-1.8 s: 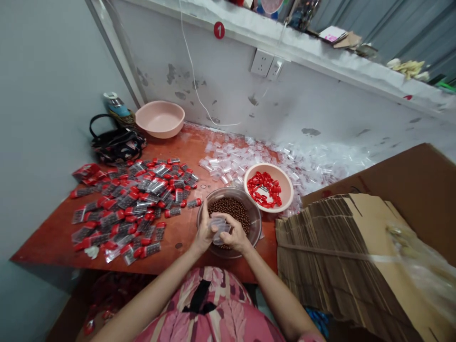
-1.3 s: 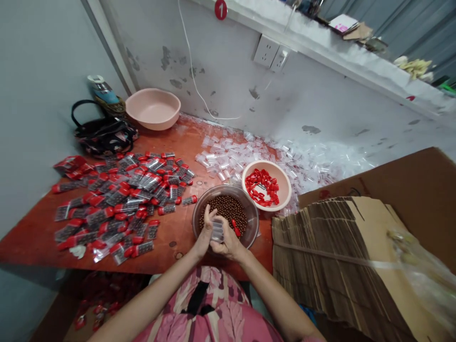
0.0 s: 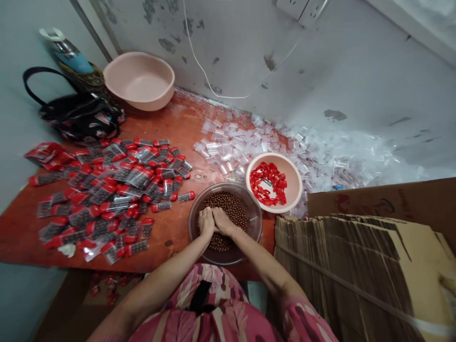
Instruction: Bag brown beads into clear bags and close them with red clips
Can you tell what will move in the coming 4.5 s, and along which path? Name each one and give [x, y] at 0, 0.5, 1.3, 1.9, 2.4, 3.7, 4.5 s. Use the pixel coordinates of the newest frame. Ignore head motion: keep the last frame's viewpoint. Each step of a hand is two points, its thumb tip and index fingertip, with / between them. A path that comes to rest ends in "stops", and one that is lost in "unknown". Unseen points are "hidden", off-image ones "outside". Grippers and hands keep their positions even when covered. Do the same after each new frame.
clear plastic bag: hidden hidden hidden [216, 210] [217, 210] [214, 224] [212, 224]
left hand: [210, 209]/[211, 206] [229, 218]/[220, 202] [231, 222]/[225, 203] [207, 215]/[209, 203] [210, 217]/[210, 206] [216, 230]/[218, 221] [213, 227]/[217, 218]
right hand: [210, 226]/[208, 212] [213, 215]/[211, 205] [220, 213]/[219, 200] [229, 214]/[228, 209] [223, 210]/[222, 207] [226, 220]/[221, 213] [236, 221]/[235, 214]

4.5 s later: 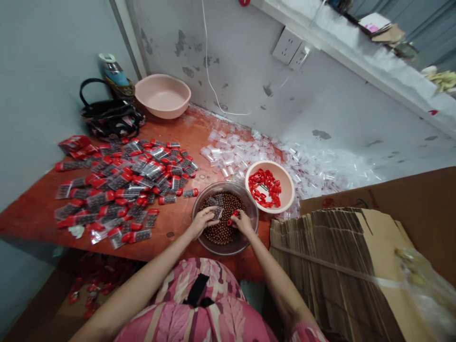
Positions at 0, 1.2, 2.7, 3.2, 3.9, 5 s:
clear plastic bag: [214, 213] [212, 211] [212, 209] [213, 202] [214, 198] [231, 201]
left hand: [215, 214]/[218, 208] [214, 216]/[216, 207] [214, 212]/[217, 206] [208, 200]/[216, 196] [218, 201]/[221, 193] [231, 207]/[234, 198]
right hand: [234, 217]/[233, 212] [221, 227]/[219, 229] [231, 216]/[230, 214] [233, 214]/[230, 216] [236, 215]/[233, 212] [237, 231]/[235, 229]

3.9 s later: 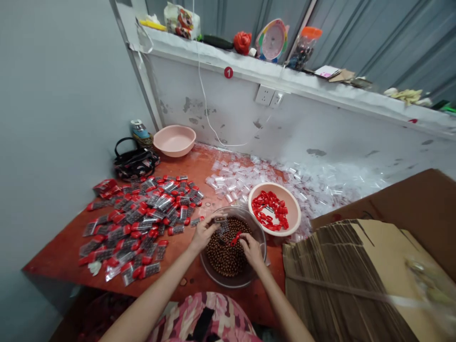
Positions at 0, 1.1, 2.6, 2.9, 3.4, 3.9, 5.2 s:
clear plastic bag: [217, 221] [232, 222] [222, 217] [221, 224] [226, 227] [227, 226] [237, 224]
left hand: [221, 223]/[223, 216] [232, 228]/[235, 220] [224, 224]/[228, 214] [220, 229]/[225, 221] [226, 230]/[232, 223] [227, 230]/[232, 222] [235, 225]/[240, 218]
right hand: [242, 239]/[239, 236] [246, 258]/[244, 256] [247, 259]/[245, 259] stops

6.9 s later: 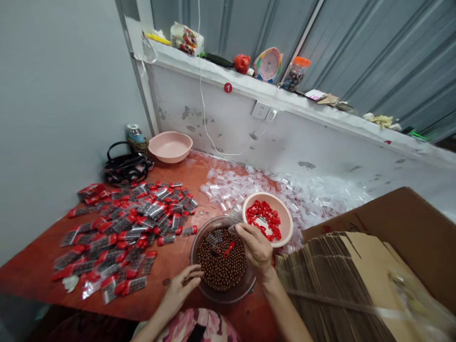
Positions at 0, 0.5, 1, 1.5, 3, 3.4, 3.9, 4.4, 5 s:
clear plastic bag: [189, 278] [202, 244] [214, 237] [220, 233] [207, 250] [211, 257] [209, 267] [206, 254] [209, 266]
red clip: [229, 249] [229, 249] [229, 249] [229, 249] [229, 244] [219, 252] [217, 265] [218, 249] [215, 263]
left hand: [199, 276]/[202, 266] [201, 242]/[207, 238] [219, 240]/[221, 224] [221, 241]/[223, 224] [207, 252]/[210, 245] [213, 259]/[217, 252] [211, 268]/[217, 261] [208, 252]/[212, 243] [210, 267]/[216, 260]
right hand: [242, 236]/[236, 226] [228, 233]/[224, 225] [233, 228]/[226, 222] [232, 226]/[226, 220] [230, 245]/[227, 243] [221, 257]/[217, 247] [218, 270]/[214, 264] [230, 256]/[227, 250] [217, 263]/[215, 262]

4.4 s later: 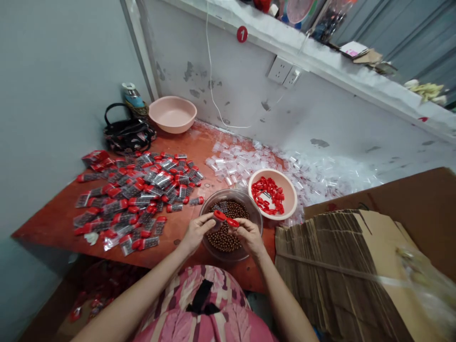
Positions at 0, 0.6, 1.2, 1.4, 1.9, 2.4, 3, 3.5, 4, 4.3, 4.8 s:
clear plastic bag: [213, 222] [216, 233] [171, 186] [167, 181] hidden hidden hidden hidden hidden hidden hidden
clear plastic bag: [222, 206] [222, 206] [222, 214] [222, 215] [224, 208] [230, 212] [223, 205] [228, 203] [232, 210] [229, 215] [226, 219]
red clip: [225, 219] [221, 232] [180, 181] hidden hidden hidden hidden hidden hidden hidden hidden
red clip: hidden hidden hidden hidden hidden hidden hidden hidden [248, 198] [234, 207] [231, 213]
left hand: [216, 221]/[219, 213] [216, 234]/[223, 228] [178, 187]/[177, 183] [173, 182]/[169, 173] [226, 214]/[229, 206] [228, 215]/[230, 208] [223, 207]/[224, 205] [229, 206]/[230, 203] [236, 213]/[238, 208] [233, 218]/[236, 211] [229, 222]/[233, 217]
right hand: [237, 226]/[234, 220] [224, 231]/[221, 230] [222, 223]/[224, 213] [222, 221]/[222, 213] [231, 212]/[229, 204] [236, 213]/[236, 209] [268, 199]/[266, 197] [264, 201]/[267, 202] [250, 206]/[253, 205] [240, 214]/[241, 211] [234, 222]/[237, 219]

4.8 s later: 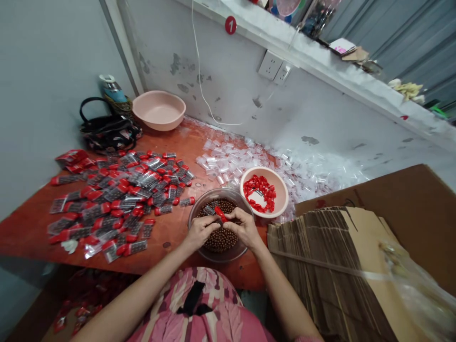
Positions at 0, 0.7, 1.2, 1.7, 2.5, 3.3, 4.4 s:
clear plastic bag: [215, 221] [213, 220] [213, 214] [184, 188] hidden hidden hidden
red clip: [221, 215] [220, 216] [214, 206] [191, 181] hidden hidden hidden
left hand: [219, 224]/[223, 218] [216, 222]/[220, 217] [214, 212]/[215, 208] [192, 188]/[190, 187] [195, 207]/[197, 200] [211, 211]/[213, 206] [216, 217]/[218, 211]
right hand: [224, 224]/[227, 221] [219, 225]/[216, 206] [213, 220]/[216, 199] [215, 202]/[220, 186] [207, 211]/[206, 206] [221, 210]/[219, 208] [238, 208]/[235, 202]

